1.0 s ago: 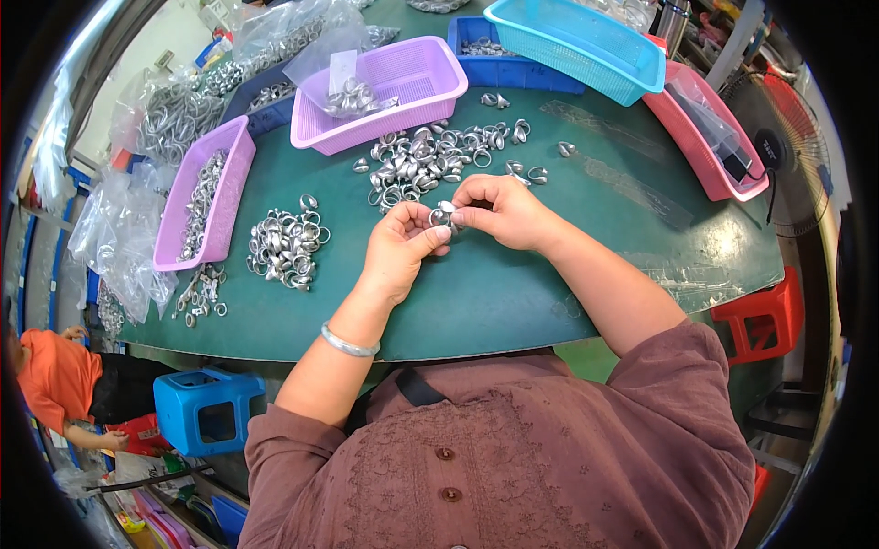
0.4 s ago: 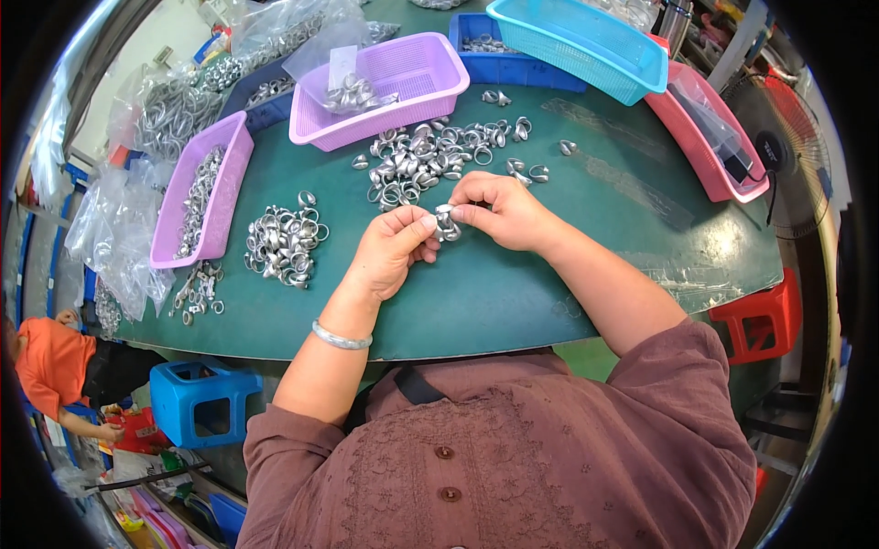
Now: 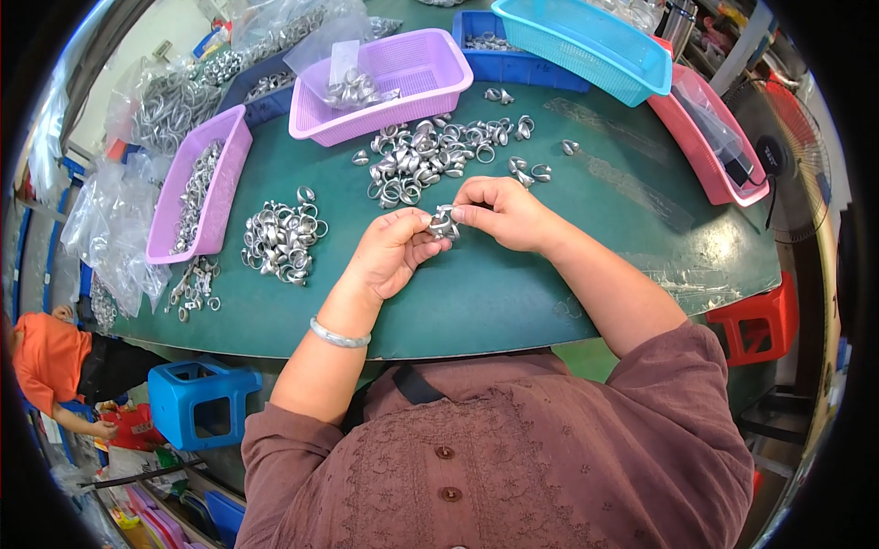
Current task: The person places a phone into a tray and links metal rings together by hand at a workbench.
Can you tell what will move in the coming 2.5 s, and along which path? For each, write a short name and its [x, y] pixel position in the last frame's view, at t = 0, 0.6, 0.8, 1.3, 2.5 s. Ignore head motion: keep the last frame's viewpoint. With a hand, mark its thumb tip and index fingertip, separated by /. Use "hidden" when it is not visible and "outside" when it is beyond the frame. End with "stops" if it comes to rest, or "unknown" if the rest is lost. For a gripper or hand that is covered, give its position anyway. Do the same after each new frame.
left hand: [423, 212]/[434, 220] [421, 214]/[434, 219] [420, 213]/[431, 214] [421, 216]/[429, 210] [418, 230]/[418, 195]

